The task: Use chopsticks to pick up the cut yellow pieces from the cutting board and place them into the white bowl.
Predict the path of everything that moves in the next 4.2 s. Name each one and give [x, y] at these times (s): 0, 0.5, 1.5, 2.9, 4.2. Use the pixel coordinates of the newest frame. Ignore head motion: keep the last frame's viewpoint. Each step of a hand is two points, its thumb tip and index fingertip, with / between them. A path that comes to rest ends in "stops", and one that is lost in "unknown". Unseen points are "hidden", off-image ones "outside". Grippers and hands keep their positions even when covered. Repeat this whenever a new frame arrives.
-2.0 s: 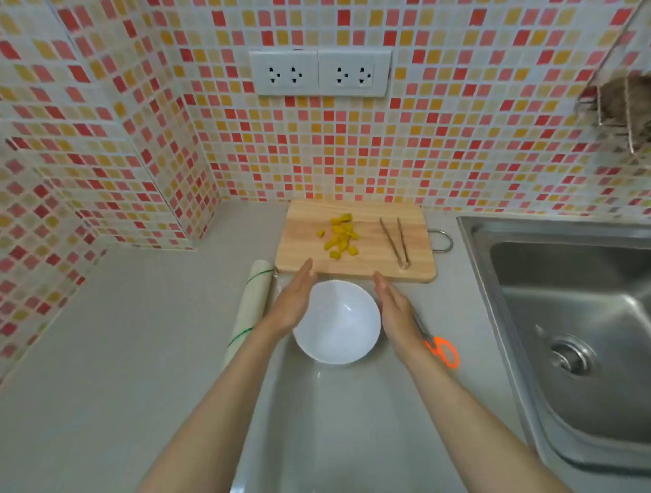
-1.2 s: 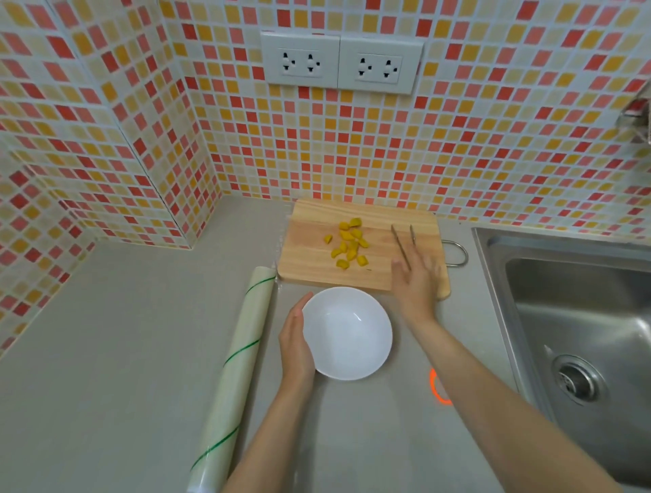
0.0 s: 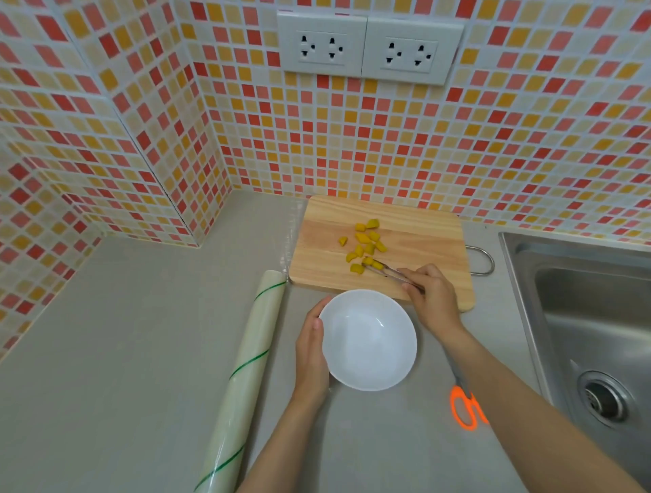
metal tongs: [395, 273] [396, 318] [380, 268] [393, 254] [387, 265]
yellow food piece: hidden [358, 337] [367, 320] stops
yellow food piece: [377, 265] [370, 342] [391, 354] stops
yellow food piece: [357, 268] [357, 268] [364, 259] [365, 360] [365, 360]
right hand: [406, 283]/[402, 267] [415, 332]/[402, 303] [392, 277]/[386, 261] [405, 264]/[398, 249] [394, 270]/[389, 250]

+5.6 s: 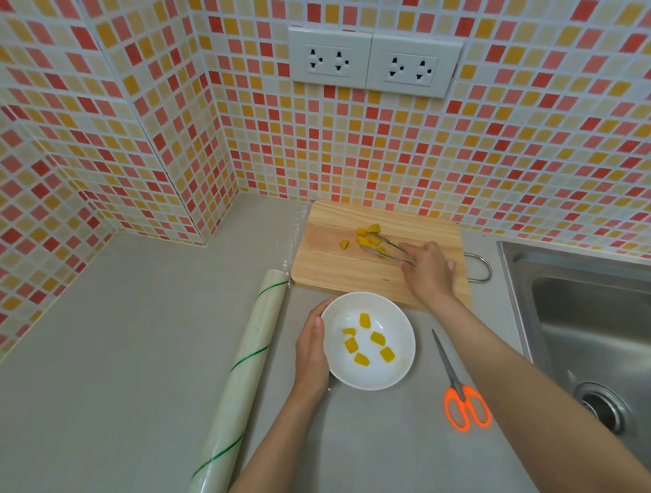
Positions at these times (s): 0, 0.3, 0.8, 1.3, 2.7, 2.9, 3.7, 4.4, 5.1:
metal tongs: [395, 252] [382, 251] [396, 317] [409, 277] [398, 338] [405, 322] [392, 235] [411, 325] [391, 252]
yellow food piece: [374, 228] [374, 228] [374, 228] [374, 228] [374, 228] [374, 228] [375, 225] [382, 319] [388, 362]
right hand: [403, 261]/[401, 242] [393, 256]/[385, 244] [414, 333]/[402, 311] [416, 290]/[418, 269] [411, 358]/[404, 329] [416, 343]/[411, 311] [403, 242]/[397, 232] [426, 336]/[413, 312] [399, 258]/[398, 241]

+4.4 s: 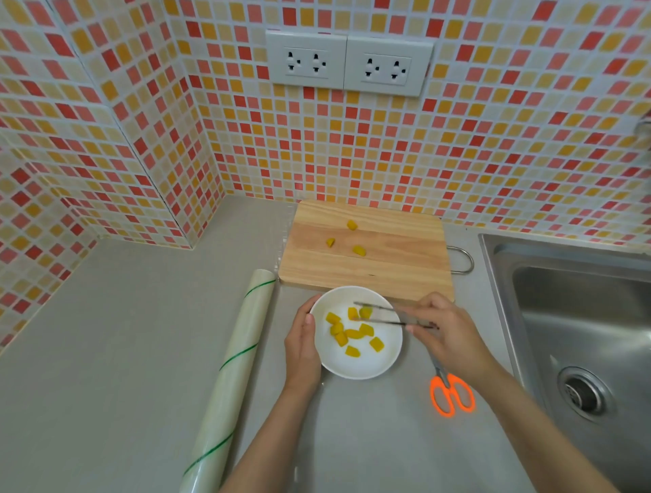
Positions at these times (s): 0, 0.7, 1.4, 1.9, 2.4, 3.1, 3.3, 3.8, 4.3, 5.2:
metal tongs: [395, 316] [375, 248] [376, 282] [383, 292] [348, 245] [384, 319] [386, 314] [374, 234] [381, 245] [420, 273]
yellow food piece: [366, 312] [374, 354] stops
yellow food piece: [359, 250] [359, 250] [360, 275] [352, 355] [352, 355] [352, 355] [352, 355] [352, 355] [352, 355] hidden
yellow food piece: [331, 242] [331, 242] [331, 242] [331, 242] [332, 237] [357, 318] [334, 349] stops
right hand: [410, 326]/[396, 304] [383, 253]/[382, 237] [386, 292]/[378, 273] [395, 305]/[389, 279] [355, 251]/[354, 242] [400, 324]/[385, 308] [401, 323]/[388, 298] [381, 242]/[381, 226] [388, 250]/[385, 239] [423, 287]/[425, 266]

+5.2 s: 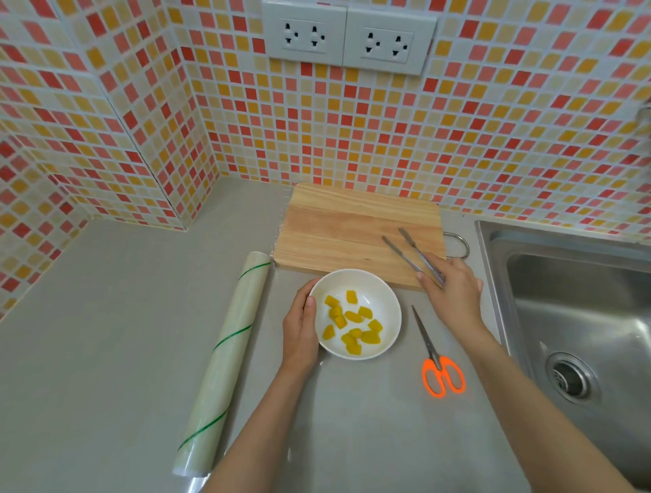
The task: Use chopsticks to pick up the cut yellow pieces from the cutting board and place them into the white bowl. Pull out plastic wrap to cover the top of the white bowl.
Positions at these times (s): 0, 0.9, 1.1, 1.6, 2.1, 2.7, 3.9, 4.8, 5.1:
metal tongs: [416, 258] [402, 247] [412, 256] stops
roll of plastic wrap: [227, 358] [227, 358] [227, 356] [227, 353] [248, 341] [307, 306] [291, 315] [290, 324] [282, 317]
left hand: [312, 296]/[323, 282] [280, 275]/[304, 263] [231, 256]/[269, 245] [209, 322]/[219, 303] [235, 319]/[240, 290] [315, 297]/[285, 246] [311, 301]/[297, 248] [306, 275]/[299, 232] [293, 270]/[304, 242]
right hand: [419, 272]/[422, 251] [387, 253]/[420, 223] [291, 291]/[314, 252] [229, 346]/[255, 319] [253, 314]/[259, 301] [344, 269]/[336, 275] [391, 249]/[381, 257] [427, 263]/[419, 266] [431, 270]/[425, 273]

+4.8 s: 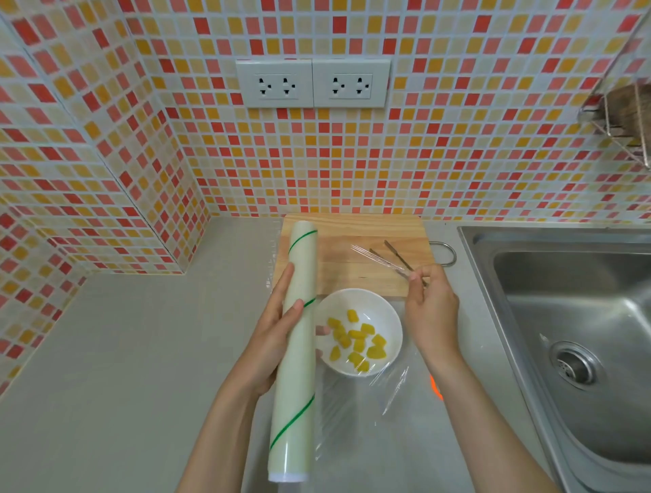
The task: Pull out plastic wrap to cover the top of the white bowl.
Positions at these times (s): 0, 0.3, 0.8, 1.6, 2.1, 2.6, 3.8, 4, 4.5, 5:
roll of plastic wrap: [297, 349] [288, 343] [286, 347] [295, 352] [293, 351] [292, 352] [293, 356] [293, 355] [281, 352] [268, 354]
left hand: [306, 300]/[295, 261] [293, 297]/[300, 269] [298, 310]/[302, 283] [309, 317]/[305, 292] [303, 316]/[300, 292] [303, 316]/[299, 293] [305, 315]/[302, 293] [304, 317]/[301, 292] [282, 319]/[254, 294] [283, 320]/[266, 287]
right hand: [416, 273]/[410, 277] [422, 279]/[417, 283] [417, 298]/[413, 300] [395, 309]/[392, 316] [375, 280]/[362, 272] [387, 278]/[356, 292] [401, 311]/[404, 298] [386, 291]/[383, 278] [388, 298]/[372, 290] [389, 298]/[372, 289]

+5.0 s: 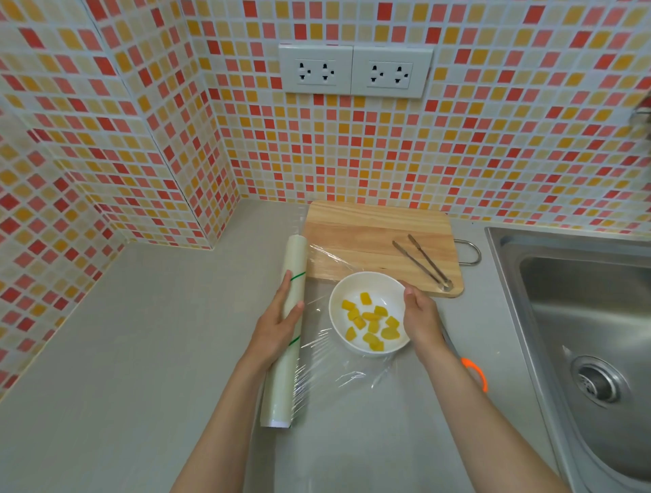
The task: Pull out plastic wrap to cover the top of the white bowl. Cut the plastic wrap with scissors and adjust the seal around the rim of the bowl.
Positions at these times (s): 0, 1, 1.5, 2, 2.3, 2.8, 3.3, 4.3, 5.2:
white bowl: [371, 313] [356, 316] stops
roll of plastic wrap: [287, 329] [290, 331] [288, 333] [288, 333] [289, 334] [289, 334] [285, 332] [285, 333] [270, 323]
orange-handled scissors: [463, 363] [456, 365] [388, 488] [312, 426] [311, 418] [295, 396] [295, 409] [290, 367] [277, 334]
left hand: [303, 299]/[289, 267] [287, 305]/[288, 275] [284, 307]/[282, 278] [284, 308]/[282, 278] [284, 309]/[282, 278] [284, 309]/[282, 279] [279, 307]/[279, 278] [277, 309]/[276, 280] [264, 297]/[263, 267]
right hand: [408, 290]/[392, 280] [460, 370]/[463, 367] outside [302, 442]/[313, 439] [305, 432]/[312, 439] [289, 402]/[299, 419] [289, 414]/[298, 433] [287, 364]/[295, 391] [280, 321]/[283, 351]

